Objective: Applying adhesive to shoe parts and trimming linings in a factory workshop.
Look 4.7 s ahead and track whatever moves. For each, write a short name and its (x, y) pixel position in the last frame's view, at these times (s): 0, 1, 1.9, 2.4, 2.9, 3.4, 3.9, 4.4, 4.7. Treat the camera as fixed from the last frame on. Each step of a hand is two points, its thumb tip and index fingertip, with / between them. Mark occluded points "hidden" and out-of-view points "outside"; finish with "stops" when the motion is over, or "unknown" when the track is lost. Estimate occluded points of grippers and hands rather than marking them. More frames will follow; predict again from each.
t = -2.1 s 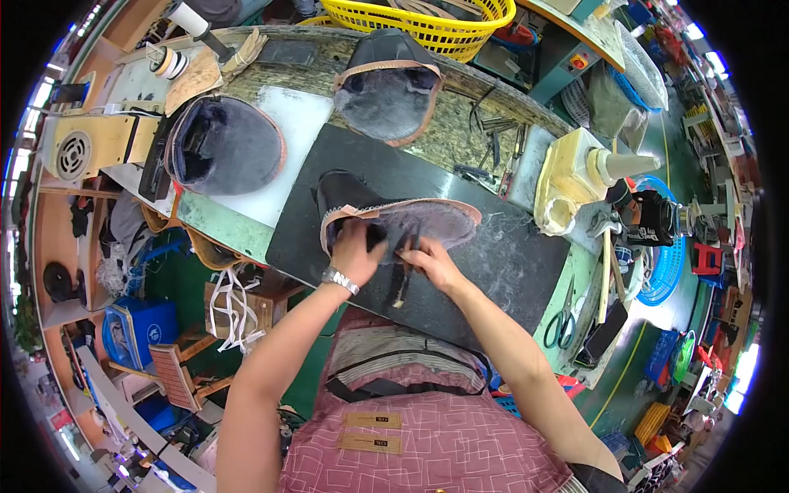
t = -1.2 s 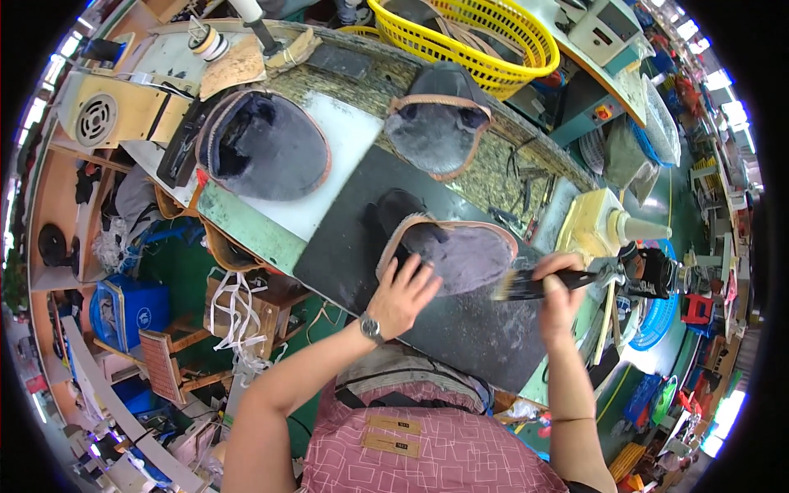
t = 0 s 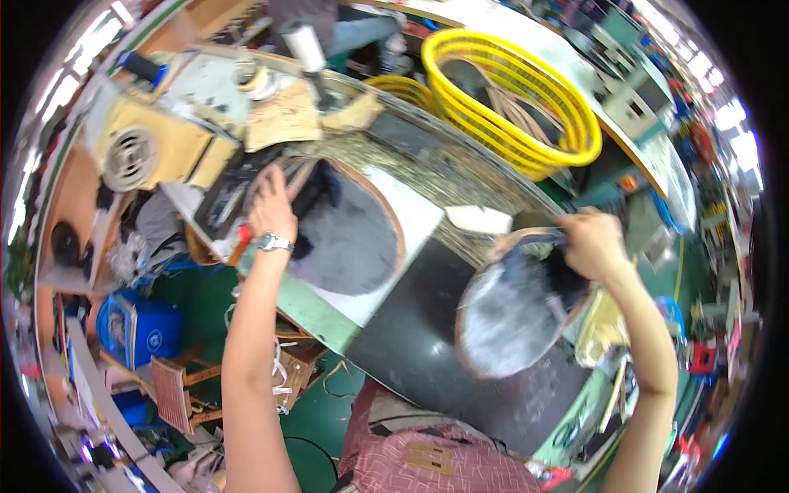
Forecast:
black-handled glue brush: (537, 241) (519, 328) (606, 352) (529, 373) (548, 384) (535, 367) (515, 341) (546, 332) (544, 317)
black fur-lined boot upper: (339, 228) (373, 243) stops
black fur-lined boot upper: (523, 296) (463, 334) (452, 328) (442, 332) (462, 329) (471, 325) (473, 330) (479, 328) (491, 317)
left hand: (277, 202)/(274, 169) (479, 369)/(495, 352) (496, 338)/(494, 335) (482, 329)/(478, 317) (501, 343)/(510, 330) (511, 321)/(511, 311) (510, 319)/(507, 306) (498, 374)/(505, 349) (484, 365)/(500, 348)
right hand: (573, 243)/(567, 231) (512, 331)/(513, 324) (606, 355)/(607, 351) (519, 377)/(527, 373) (551, 379)/(549, 382) (527, 365)/(539, 364) (512, 332)/(514, 333) (532, 339)/(534, 323) (534, 317)/(540, 316)

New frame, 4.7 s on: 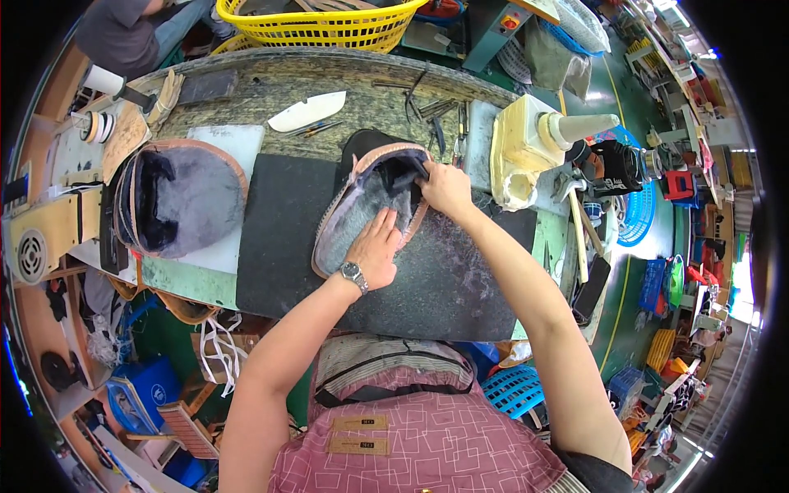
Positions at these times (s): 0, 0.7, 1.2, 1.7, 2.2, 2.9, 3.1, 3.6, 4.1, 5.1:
black-handled glue brush: (434, 176) (449, 211) (426, 213) (531, 209) (538, 205) (372, 269) (373, 267) (408, 272) (398, 281) hidden
black fur-lined boot upper: (372, 203) (367, 196) (368, 202) (365, 193) (387, 213) (359, 226) (361, 222) (367, 219) (370, 226) (167, 220)
left hand: (388, 258)/(394, 232) (398, 236)/(407, 212) (408, 190)/(404, 180) (382, 236)/(401, 221) (337, 196)/(352, 166) (331, 248)/(331, 239) (334, 252)/(331, 249) (358, 241)/(351, 234) (360, 243)/(356, 237) (160, 216)/(139, 203)
right hand: (419, 181)/(429, 178) (435, 227)/(416, 203) (417, 217)/(429, 213) (534, 209)/(534, 207) (551, 193)/(548, 203) (368, 252)/(368, 258) (369, 249)/(370, 255) (404, 277)/(412, 271) (393, 280)/(403, 277) (209, 201)/(171, 170)

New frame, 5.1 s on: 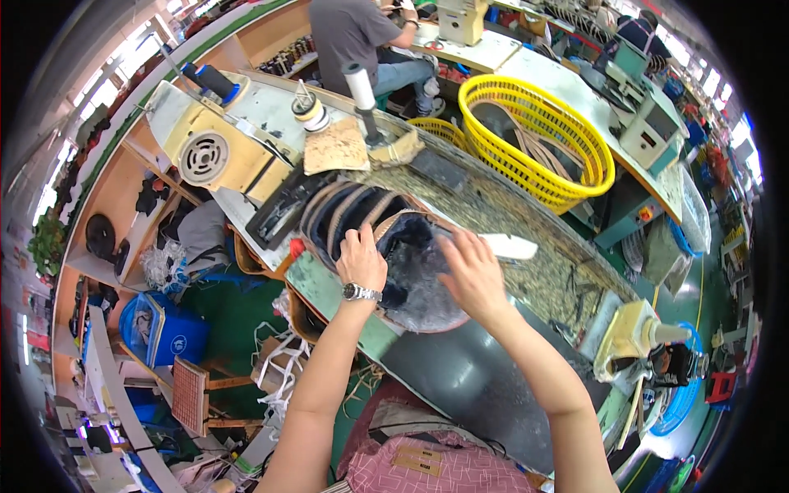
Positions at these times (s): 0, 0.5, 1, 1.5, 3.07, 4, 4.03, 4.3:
black fur-lined boot upper: (382, 212) (362, 218) (360, 150) hidden hidden hidden hidden hidden
black fur-lined boot upper: (422, 271) (387, 248) (384, 184) (413, 202) stops
stack of black fur-lined boot uppers: (349, 222) (353, 224) (354, 146) hidden (367, 159) stops
stack of black fur-lined boot uppers: hidden hidden hidden hidden outside (522, 261) stops
black fur-lined boot upper: hidden hidden hidden hidden outside (507, 351) (498, 367) (505, 384)
left hand: (379, 250)/(369, 226) (321, 235)/(323, 232) (347, 175)/(324, 156) (388, 191)/(363, 156) outside (511, 360)/(515, 331) (503, 369)/(511, 343) (503, 408)/(510, 387)
right hand: (446, 276)/(443, 237) (400, 214)/(385, 189) (382, 151)/(385, 131) (501, 384)/(522, 368) outside (518, 395)/(521, 381) (515, 402)/(516, 388) (516, 403)/(515, 388)

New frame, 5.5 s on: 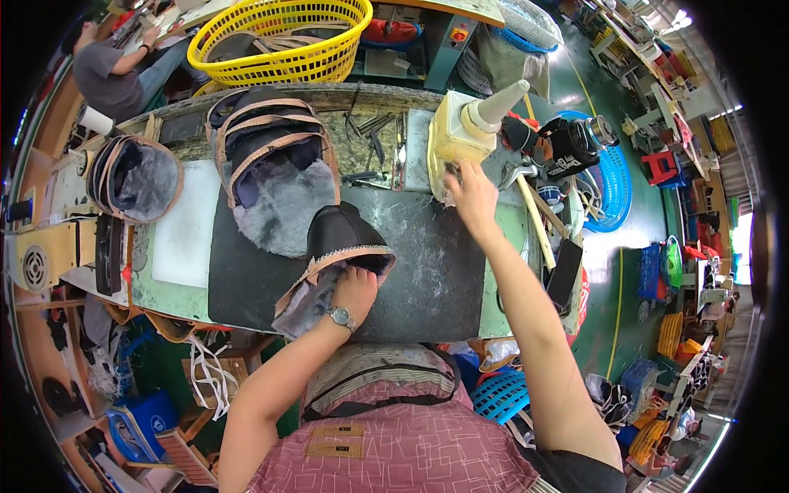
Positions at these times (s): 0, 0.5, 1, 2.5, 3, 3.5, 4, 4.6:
black-handled glue brush: (454, 173) (439, 248) (431, 278) (470, 175) (416, 286) (372, 285) (356, 303) (330, 138)
black fur-lined boot upper: (335, 265) (344, 271) (345, 273) (341, 276) (346, 258) (344, 256) (351, 259) (344, 277)
left hand: (367, 286)/(362, 279) (366, 254)/(359, 250) (371, 264)/(367, 253) (297, 231)/(306, 208) (353, 282)/(336, 258) (323, 270)/(319, 263) (333, 264)/(331, 264) (266, 251)/(249, 220)
right hand: (452, 168)/(466, 158) (442, 238)/(444, 238) (426, 275)/(435, 277) (474, 170)/(480, 179) (424, 252)/(415, 260) (353, 269)/(355, 274) (346, 307)/(358, 296) (318, 149)/(322, 126)

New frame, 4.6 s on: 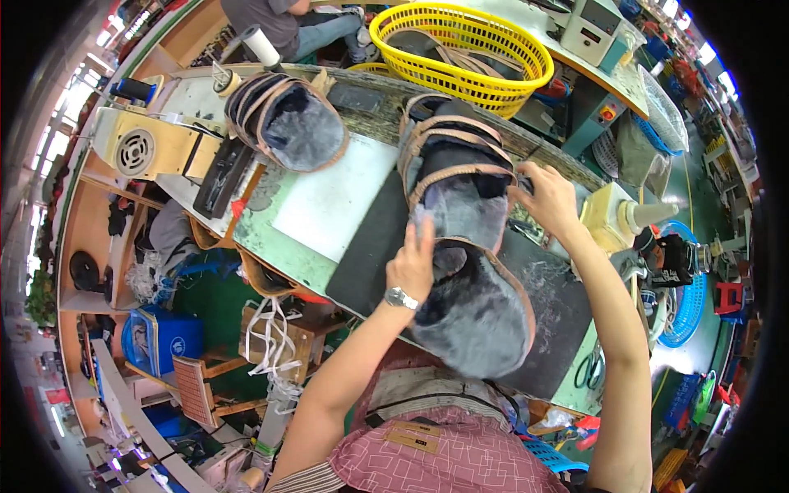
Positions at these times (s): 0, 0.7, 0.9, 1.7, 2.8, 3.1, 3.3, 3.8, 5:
black-handled glue brush: (528, 187) (478, 243) (485, 256) (513, 305) (495, 332) (560, 310) (534, 297) (594, 282) (476, 315)
black fur-lined boot upper: (469, 306) (318, 141) stops
black fur-lined boot upper: (462, 203) (434, 270) (435, 272) (435, 275) (455, 288) (458, 286) (452, 283) (455, 284) (461, 287)
left hand: (423, 256)/(425, 223) (466, 307)/(468, 293) (459, 316)/(463, 295) (468, 307)/(474, 287) (492, 280)/(485, 273) (492, 284)/(495, 274) (491, 261)/(485, 255) (494, 307)/(499, 291) (451, 308)/(446, 280)
right hand: (514, 191)/(524, 173) (486, 251)/(493, 242) (493, 290)/(495, 272) (505, 309)/(501, 301) (489, 329)/(502, 326) (557, 303)/(558, 308) (527, 295)/(534, 296) (588, 280)/(589, 281) (479, 305)/(474, 309)

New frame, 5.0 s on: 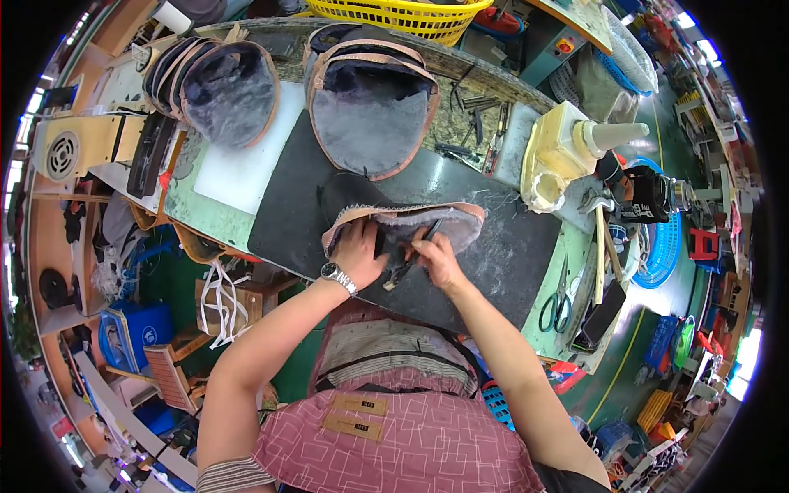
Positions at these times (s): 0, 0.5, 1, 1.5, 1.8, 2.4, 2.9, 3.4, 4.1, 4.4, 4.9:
black-handled glue brush: (412, 255) (408, 254) (405, 266) (479, 234) (414, 71) hidden hidden (456, 234) (440, 220) (477, 234) (574, 194)
black fur-lined boot upper: (397, 226) (391, 221) (397, 227) (401, 228) (408, 210) (279, 114) (240, 79) (243, 85) stops
black fur-lined boot upper: (371, 117) (371, 117) (371, 117) (371, 117) (373, 101) (400, 175) (364, 222) (374, 225) (375, 220) (364, 217) (383, 228)
left hand: (384, 249)/(374, 218) (359, 234)/(364, 224) (378, 230)/(367, 228) (381, 269)/(393, 250) (315, 178)/(314, 153) (225, 72)/(225, 65) (231, 70)/(215, 48) (399, 269)/(399, 248) (405, 257)/(407, 237) (408, 245)/(407, 218) (424, 209)/(414, 203)
right hand: (413, 243)/(409, 249) (408, 242)/(407, 247) (395, 267)/(409, 260) (472, 222)/(478, 218) (405, 81)/(416, 61) (436, 141)/(428, 123) (408, 186)/(406, 169) (433, 237)/(435, 229) (422, 214)/(419, 207) (469, 228)/(466, 212) (574, 190)/(571, 200)

